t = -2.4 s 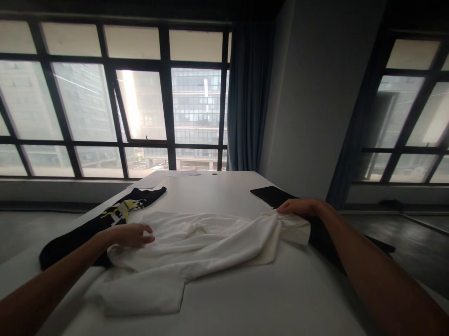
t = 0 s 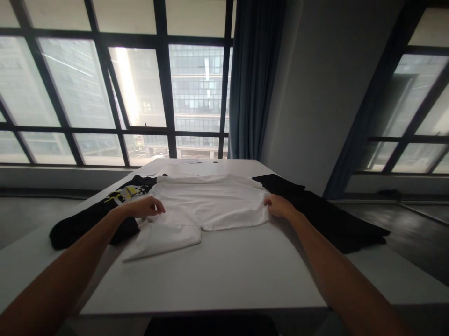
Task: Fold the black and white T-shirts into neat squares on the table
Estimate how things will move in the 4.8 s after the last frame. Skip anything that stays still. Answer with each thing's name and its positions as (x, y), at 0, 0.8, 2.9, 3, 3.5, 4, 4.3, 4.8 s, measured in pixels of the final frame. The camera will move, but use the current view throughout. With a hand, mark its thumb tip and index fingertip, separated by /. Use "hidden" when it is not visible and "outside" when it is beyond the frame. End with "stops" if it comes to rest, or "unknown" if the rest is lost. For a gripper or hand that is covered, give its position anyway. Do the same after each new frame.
white T-shirt: (202, 207) (204, 198) (212, 208) (211, 208) (206, 204) (201, 214) stops
left hand: (158, 215)/(163, 215) (158, 207)/(163, 208) (159, 209)/(154, 205) (151, 226)/(151, 213) (136, 197)/(135, 188) unknown
right hand: (270, 210)/(264, 208) (269, 193)/(268, 196) (273, 201)/(276, 197) (272, 212)/(273, 205) (274, 219)/(271, 209) (277, 220)/(268, 207) (265, 215)/(262, 212) (269, 215)/(267, 211)

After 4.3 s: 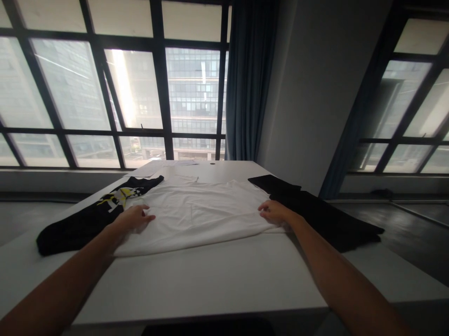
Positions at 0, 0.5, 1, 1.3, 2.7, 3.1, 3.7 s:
white T-shirt: (201, 215) (201, 215) (202, 212) (196, 206) (200, 217) (204, 216) (205, 216)
left hand: (154, 217)/(148, 212) (154, 212)/(152, 210) (144, 192)/(140, 192) (146, 176)/(138, 174) (153, 214)/(149, 211) (163, 203)/(161, 201) (164, 205)/(161, 201)
right hand: (262, 215)/(260, 212) (266, 215)/(265, 211) (270, 210)/(268, 208) (259, 194)/(260, 187) (264, 209)/(260, 205) (266, 204)/(264, 202) (267, 201)/(266, 201)

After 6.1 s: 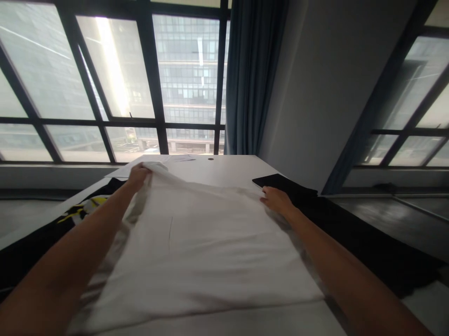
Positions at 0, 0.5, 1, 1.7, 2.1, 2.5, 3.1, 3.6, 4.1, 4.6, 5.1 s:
white T-shirt: (203, 247) (199, 256) (193, 263) (197, 257) (198, 249) (198, 252) (198, 253) (192, 239) (188, 243) (189, 246) (192, 246)
left hand: (155, 168)/(153, 168) (131, 240)/(136, 211) (76, 257)/(105, 230) (140, 213)/(139, 212) (139, 209)/(137, 210) (140, 205)/(137, 207) (154, 223)/(152, 212) (158, 211)/(159, 203) (100, 243)/(97, 229) (69, 259)/(70, 238) (59, 260)/(67, 245)
right hand: (262, 200)/(264, 197) (284, 222)/(276, 218) (288, 223)/(280, 220) (292, 224)/(282, 221) unknown

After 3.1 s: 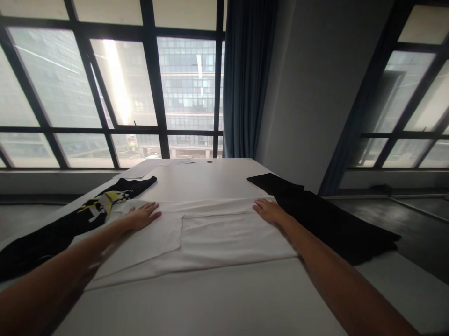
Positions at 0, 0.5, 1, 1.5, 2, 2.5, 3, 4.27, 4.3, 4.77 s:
white T-shirt: (199, 238) (193, 226) (190, 226) (191, 226) (193, 226) (195, 225) (193, 229) (196, 225) (197, 224) (210, 221)
left hand: (160, 212)/(158, 204) (164, 203)/(164, 197) (116, 226)/(112, 217) (93, 236)/(92, 222) (87, 235)/(90, 226) unknown
right hand: (254, 205)/(253, 202) (249, 211)/(249, 204) (262, 219)/(268, 217) (276, 224)/(274, 217) (280, 225)/(276, 214) (288, 230)/(278, 215) (291, 236)/(284, 222) (229, 224)/(234, 211) (230, 224)/(235, 212) (245, 214)/(245, 208)

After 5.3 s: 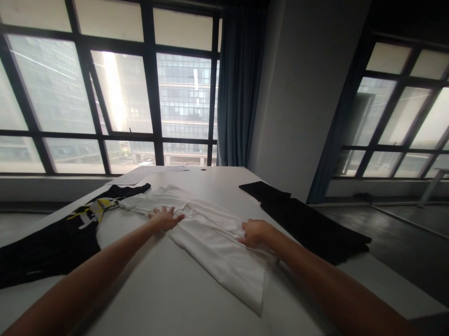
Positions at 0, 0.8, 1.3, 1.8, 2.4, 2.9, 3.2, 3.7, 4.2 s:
white T-shirt: (205, 233) (198, 243) (195, 237) (198, 222) (196, 227) stops
left hand: (184, 214)/(174, 207) (161, 224)/(170, 207) unknown

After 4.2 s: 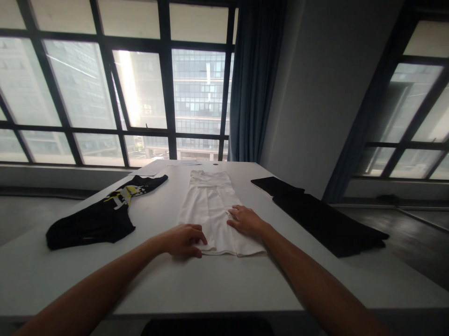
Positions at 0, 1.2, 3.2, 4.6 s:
white T-shirt: (213, 213) (213, 214) (215, 222) (212, 205)
left hand: (203, 257)/(205, 248) (184, 254)/(197, 227) (175, 246)/(185, 237) (189, 214)/(185, 206)
right hand: (227, 222)/(228, 211) (236, 230)/(225, 223) unknown

